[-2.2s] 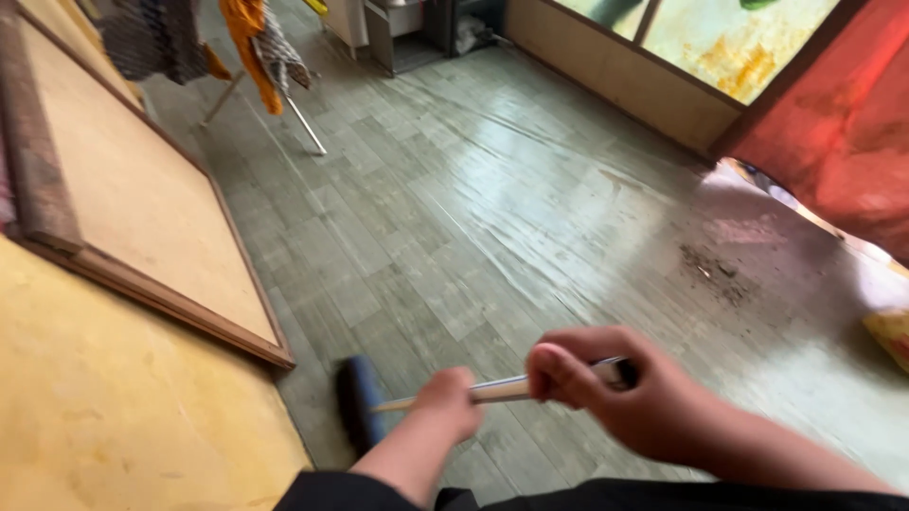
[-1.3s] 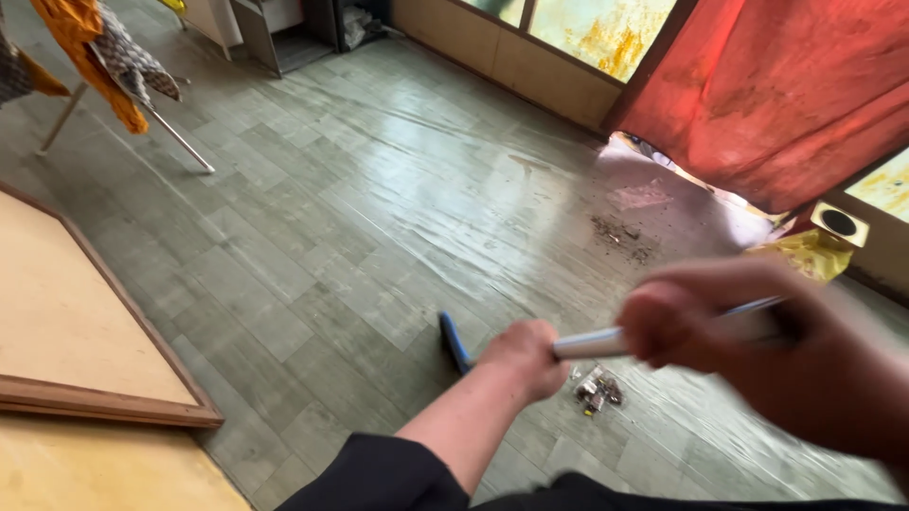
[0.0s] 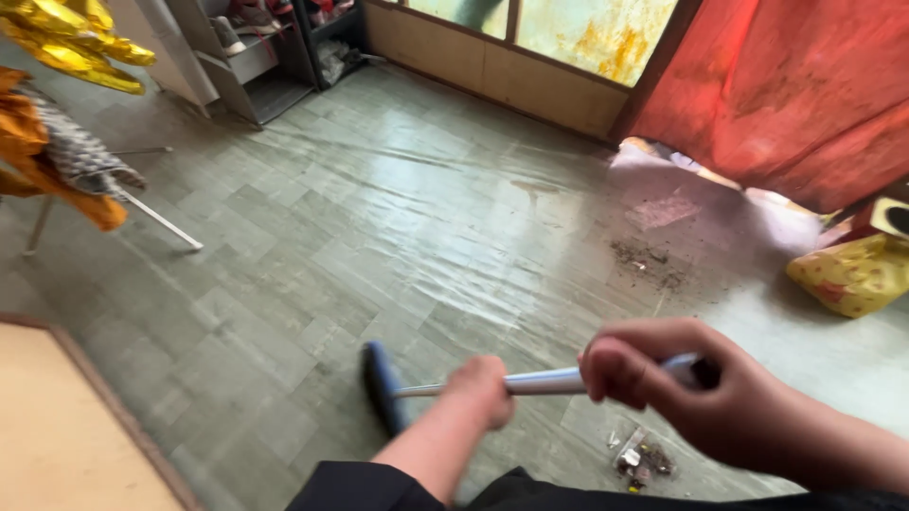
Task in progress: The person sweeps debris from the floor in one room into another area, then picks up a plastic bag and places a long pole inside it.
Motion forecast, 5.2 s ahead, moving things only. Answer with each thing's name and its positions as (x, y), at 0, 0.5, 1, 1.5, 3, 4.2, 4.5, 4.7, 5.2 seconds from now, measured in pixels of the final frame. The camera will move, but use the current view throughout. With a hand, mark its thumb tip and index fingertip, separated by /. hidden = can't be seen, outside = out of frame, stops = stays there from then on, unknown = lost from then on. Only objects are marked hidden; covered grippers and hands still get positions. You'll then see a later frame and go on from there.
blue broom with white handle: (514, 383) (477, 324) (495, 376) (479, 393) outside outside outside outside hidden
left hand: (504, 396)/(499, 391) (471, 349)/(466, 346) (502, 401)/(496, 394) (474, 417)/(478, 409) outside outside outside outside outside
right hand: (594, 361)/(610, 397) (582, 242)/(571, 291) (526, 353)/(542, 395) (558, 370)/(526, 403) unknown

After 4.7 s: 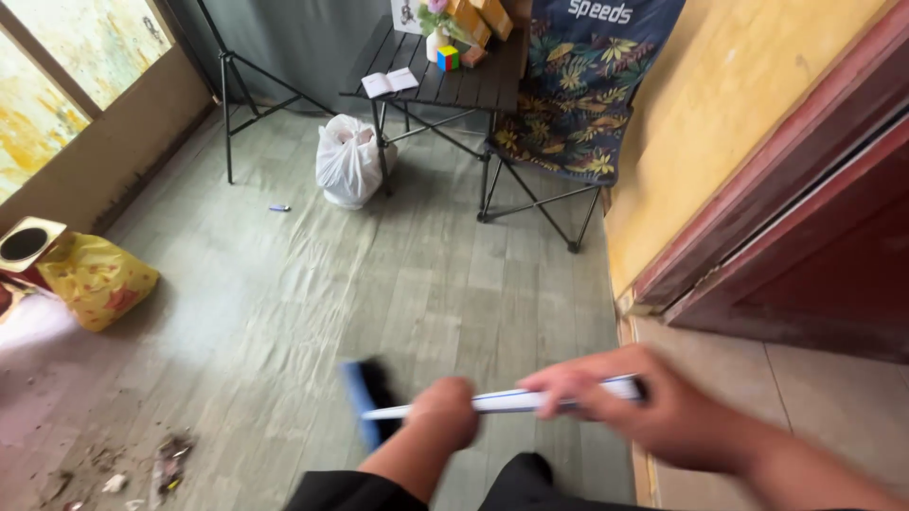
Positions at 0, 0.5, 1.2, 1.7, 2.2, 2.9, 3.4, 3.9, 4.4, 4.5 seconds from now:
blue broom with white handle: (483, 403) (680, 265) (597, 222) (421, 257) (461, 196) (576, 86) (550, 129) (577, 114) (572, 35) (549, 50)
left hand: (468, 408)/(465, 402) (647, 289)/(637, 290) (567, 252)/(561, 253) (413, 296)/(408, 294) (461, 236)/(463, 241) (567, 130)/(560, 139) (534, 170)/(524, 173) (559, 157)/(551, 162) (557, 77)/(548, 84) (543, 85)/(536, 92)
right hand: (569, 393)/(552, 421) (816, 214)/(809, 241) (763, 136)/(748, 172) (488, 185)/(487, 211) (503, 108)/(493, 129) outside/(642, 15) (632, 52)/(638, 76) (642, 32)/(630, 57) outside outside

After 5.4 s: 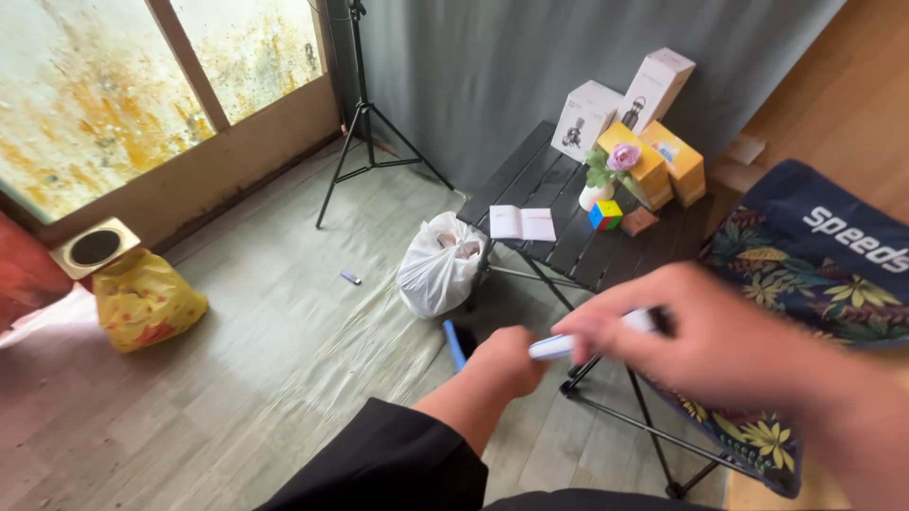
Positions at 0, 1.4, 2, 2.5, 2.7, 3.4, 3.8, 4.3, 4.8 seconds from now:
blue broom with white handle: (540, 349) (272, 315) (223, 255) (230, 307) (226, 275) (291, 206) (300, 146) (353, 137) (412, 147)
left hand: (548, 359)/(537, 359) (303, 337)/(298, 336) (247, 289)/(250, 291) (240, 348)/(241, 350) (237, 312)/(238, 317) (279, 226)/(277, 234) (291, 163)/(286, 172) (352, 144)/(345, 154) (409, 154)/(403, 161)
right hand: (596, 335)/(585, 354) (286, 235)/(297, 255) (248, 150)/(263, 184) (259, 195)/(277, 233) (266, 148)/(273, 188) (283, 132)/(276, 140) (333, 147)/(325, 166) (387, 177)/(381, 187) (428, 186)/(428, 191)

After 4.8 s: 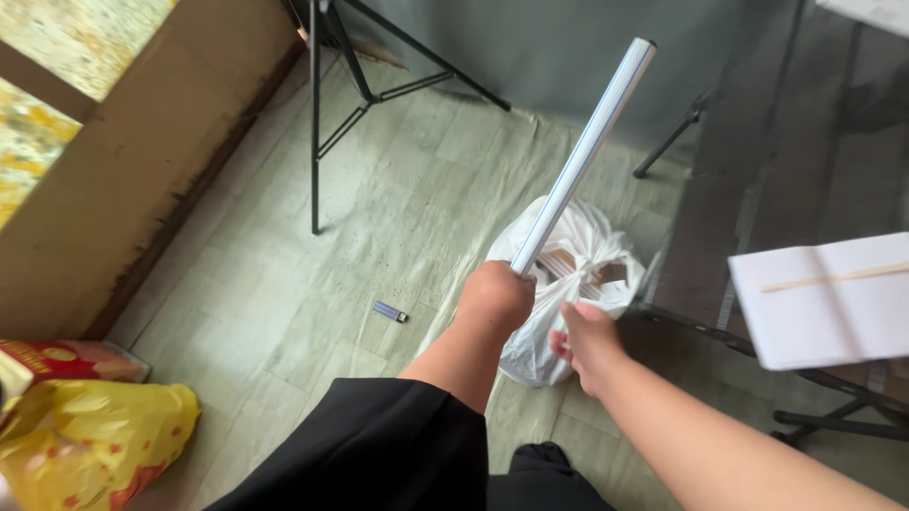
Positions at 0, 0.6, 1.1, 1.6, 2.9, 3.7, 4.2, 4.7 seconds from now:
blue broom with white handle: (528, 253) (506, 256) (464, 304) outside hidden outside outside outside
white plastic bag: (565, 288) (561, 288) (527, 322) (398, 415) outside outside outside outside
left hand: (532, 279)/(513, 285) (511, 273)/(498, 281) (467, 317)/(460, 316) outside/(285, 506) unknown
right hand: (563, 306)/(558, 306) (583, 242)/(590, 255) (553, 283)/(550, 282) (425, 414)/(425, 400) unknown

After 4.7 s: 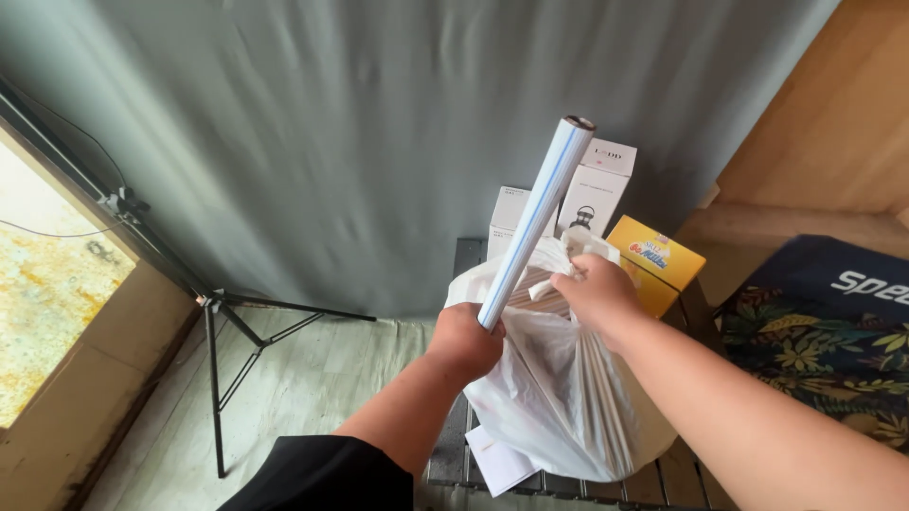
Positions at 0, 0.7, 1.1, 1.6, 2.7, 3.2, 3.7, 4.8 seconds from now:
blue broom with white handle: (494, 309) (460, 360) (359, 505) outside outside (250, 490) (251, 506) outside
white plastic bag: (561, 369) (567, 342) stops
small blue lighter: (314, 498) (314, 498) (314, 498) (314, 498) (314, 498) (325, 472) (324, 467) (512, 492)
left hand: (499, 325)/(494, 328) (466, 382)/(463, 378) (413, 483)/(389, 483) outside outside (258, 507)/(256, 504) outside outside
right hand: (556, 279)/(565, 271) (501, 309)/(466, 287) (345, 469)/(349, 472) outside outside (281, 502)/(288, 483) (284, 505)/(294, 488) outside

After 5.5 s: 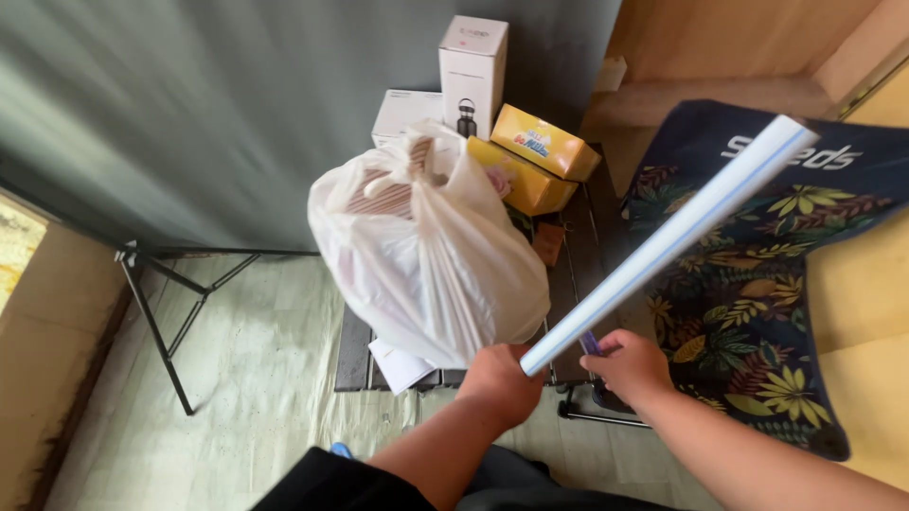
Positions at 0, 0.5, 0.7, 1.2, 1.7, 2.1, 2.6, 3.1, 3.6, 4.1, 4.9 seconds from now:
blue broom with white handle: (544, 352) (571, 360) (556, 361) (524, 355) outside outside outside outside hidden outside hidden
small blue lighter: (589, 345) (567, 334) (566, 328) (577, 310) (588, 292) (588, 292) (588, 292) (588, 292) (588, 292) (588, 292) hidden
left hand: (543, 365)/(537, 370) (559, 369)/(561, 375) (550, 369)/(550, 377) (524, 369)/(521, 370) outside outside outside outside outside outside outside
right hand: (583, 363)/(597, 358) (593, 335)/(595, 342) (582, 343)/(592, 339) (741, 275)/(623, 251) unknown

